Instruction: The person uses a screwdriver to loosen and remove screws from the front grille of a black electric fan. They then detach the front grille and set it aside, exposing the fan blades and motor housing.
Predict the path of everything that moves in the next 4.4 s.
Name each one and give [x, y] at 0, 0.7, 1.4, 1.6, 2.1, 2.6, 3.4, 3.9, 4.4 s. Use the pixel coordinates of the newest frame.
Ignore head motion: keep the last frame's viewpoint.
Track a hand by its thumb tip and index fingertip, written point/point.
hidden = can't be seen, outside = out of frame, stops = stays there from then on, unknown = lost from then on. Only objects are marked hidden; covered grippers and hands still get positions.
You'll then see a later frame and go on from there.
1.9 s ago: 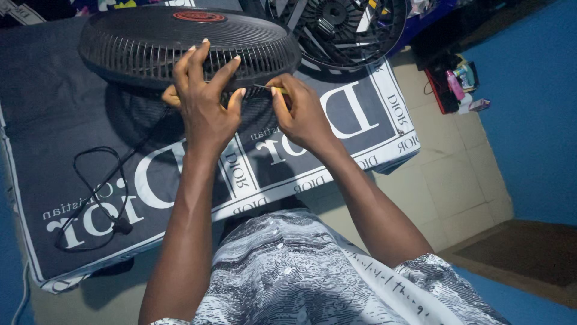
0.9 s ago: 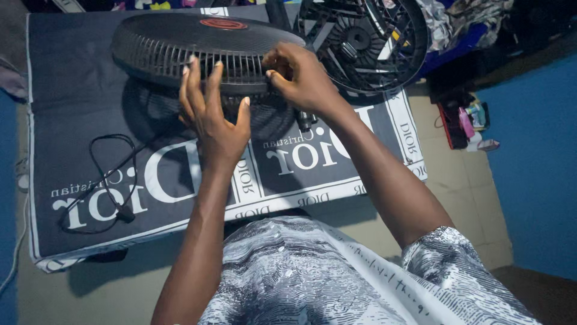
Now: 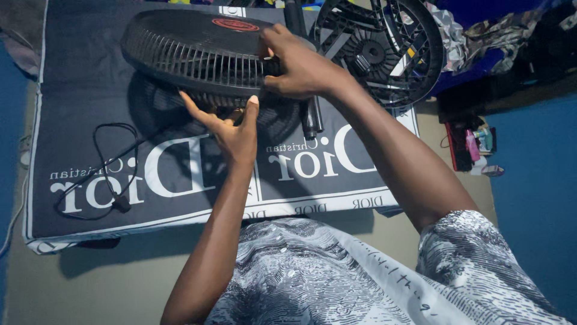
black fan head with grille and red badge: [219, 54] [224, 48] [217, 48] [215, 49] [211, 50] [208, 55] [216, 65] [220, 65] [225, 69]
small yellow-handled screwdriver: [269, 60] [271, 50] [267, 51] [265, 52] [266, 54] [270, 58] [290, 71] [309, 78] [318, 78]
left hand: [254, 103]/[181, 95] [261, 103]/[184, 96] [260, 89]/[189, 67] [258, 90]/[187, 67] [252, 92]/[190, 65] [247, 93]/[188, 66] [233, 102]/[183, 65] [236, 113]/[192, 71] [239, 113]/[197, 73]
right hand: [267, 79]/[265, 48] [267, 54]/[271, 44] [263, 54]/[265, 43] [265, 56]/[265, 46] [263, 59]/[259, 50] [268, 64]/[261, 50] [283, 69]/[283, 61] [304, 78]/[293, 67] [310, 78]/[298, 70]

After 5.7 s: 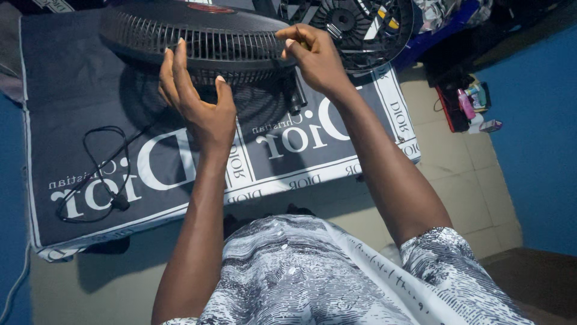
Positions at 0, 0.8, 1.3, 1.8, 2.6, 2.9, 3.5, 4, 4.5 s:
black fan head with grille and red badge: [197, 41] [202, 43] [198, 42] [198, 44] [200, 39] [205, 39] stops
small yellow-handled screwdriver: [300, 45] [301, 48] [298, 45] [291, 51] [299, 63] [301, 62] [306, 64] [303, 66] [302, 66]
left hand: [220, 84]/[182, 42] [222, 83]/[190, 44] [226, 85]/[196, 48] [224, 89]/[195, 54] [237, 85]/[227, 51] [239, 86]/[223, 48] [224, 84]/[200, 45] stops
right hand: [287, 41]/[278, 37] [285, 47]/[280, 41] [283, 45]/[275, 42] [277, 52]/[268, 47] [283, 63]/[279, 55] [285, 65]/[281, 56] [291, 65]/[287, 58] [288, 65]/[283, 58] [286, 66]/[281, 58]

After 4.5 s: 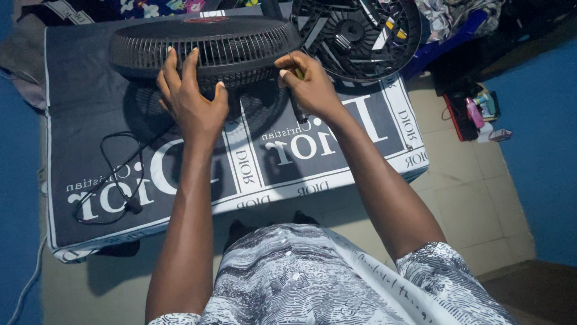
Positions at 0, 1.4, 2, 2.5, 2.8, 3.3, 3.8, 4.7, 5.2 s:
black fan head with grille and red badge: [206, 51] [204, 44] [193, 40] [190, 35] [193, 35] stops
small yellow-handled screwdriver: [298, 73] [278, 68] [274, 76] [278, 70] [277, 68] [277, 68] [278, 69] [280, 74] [274, 65]
left hand: [221, 90]/[195, 53] [220, 73]/[204, 48] [219, 70]/[208, 30] [227, 64]/[203, 29] [227, 62]/[201, 32] [229, 62]/[207, 31] [230, 62]/[208, 29] [240, 77]/[207, 33] [235, 78]/[210, 32]
right hand: [282, 73]/[277, 65] [270, 63]/[274, 66] [265, 68]/[269, 71] [269, 65]/[272, 67] [268, 63]/[272, 66] [268, 64]/[272, 67] [268, 65]/[272, 67] [270, 68]/[273, 71] [254, 71]/[260, 48]

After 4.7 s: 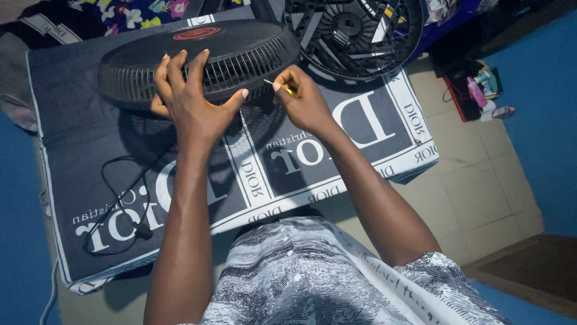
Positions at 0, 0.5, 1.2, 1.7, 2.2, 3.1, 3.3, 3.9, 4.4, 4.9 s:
black fan head with grille and red badge: [198, 63] [196, 65] [195, 68] [195, 69] [194, 70] [193, 72] [194, 73] [203, 75] [204, 82] [212, 87]
small yellow-handled screwdriver: [285, 89] [279, 83] [276, 84] [276, 84] [276, 83] [275, 84] [275, 84] [285, 86] [276, 78] [269, 82]
left hand: [245, 99]/[207, 57] [239, 100]/[210, 56] [236, 113]/[229, 101] [236, 120]/[223, 107] [233, 114]/[228, 102] [229, 112]/[219, 113] [226, 114]/[220, 114] [234, 113]/[232, 119] [236, 118]/[235, 125] [241, 120]/[240, 128]
right hand: [274, 85]/[278, 87] [259, 91]/[263, 67] [258, 93]/[264, 70] [258, 93]/[264, 68] [260, 94]/[268, 71] [258, 95]/[266, 71] [259, 95]/[267, 73] [268, 98]/[276, 75] [263, 97]/[259, 65] [264, 104]/[253, 70]

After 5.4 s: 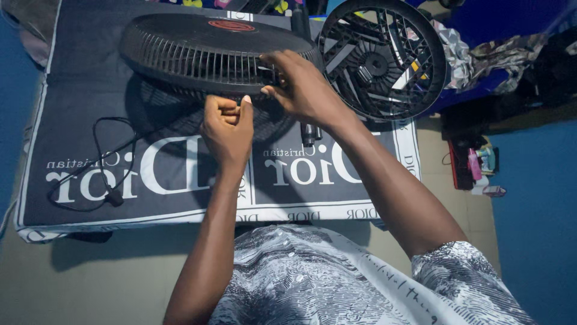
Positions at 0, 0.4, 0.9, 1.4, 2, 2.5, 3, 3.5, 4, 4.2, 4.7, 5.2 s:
black fan head with grille and red badge: [219, 58] [212, 52] [207, 49] [206, 47] [207, 46] [210, 47] [213, 48] stops
small yellow-handled screwdriver: [274, 72] [267, 68] [262, 67] [262, 67] [261, 66] [266, 67] [267, 69] stops
left hand: [248, 98]/[234, 109] [244, 92]/[242, 107] [242, 89]/[248, 99] [242, 90]/[250, 93] [244, 85]/[249, 90] [248, 86]/[252, 93] [247, 86]/[253, 94] [249, 88]/[255, 95] stops
right hand: [264, 92]/[262, 56] [263, 89]/[259, 55] [254, 85]/[253, 51] [254, 84]/[253, 50] [256, 83]/[252, 48] [260, 84]/[257, 51] [261, 85]/[257, 51] [266, 86]/[262, 54] stops

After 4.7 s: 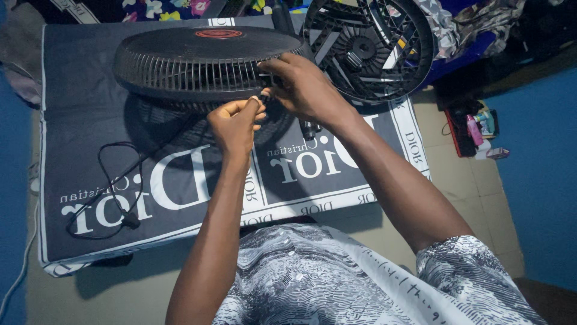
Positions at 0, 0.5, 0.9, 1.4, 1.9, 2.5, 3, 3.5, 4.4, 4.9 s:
small yellow-handled screwdriver: [271, 78] [270, 77] [271, 75] [272, 75] [274, 75] [280, 76] [282, 75] [281, 76] [278, 76] [289, 84]
left hand: [254, 97]/[261, 102] [254, 98]/[260, 102] [253, 96]/[260, 101] [255, 96]/[262, 102] [246, 96]/[249, 105] [255, 113]/[244, 102] [255, 102]/[248, 101] [253, 97]/[252, 104] [249, 93]/[247, 106] [249, 94]/[240, 110]
right hand: [268, 94]/[263, 65] [268, 94]/[261, 63] [268, 93]/[262, 62] [269, 93]/[262, 63] [269, 92]/[264, 61] [275, 91]/[272, 63] [277, 90]/[273, 61] [277, 91]/[273, 61] [275, 90]/[269, 60] [281, 100]/[283, 70]

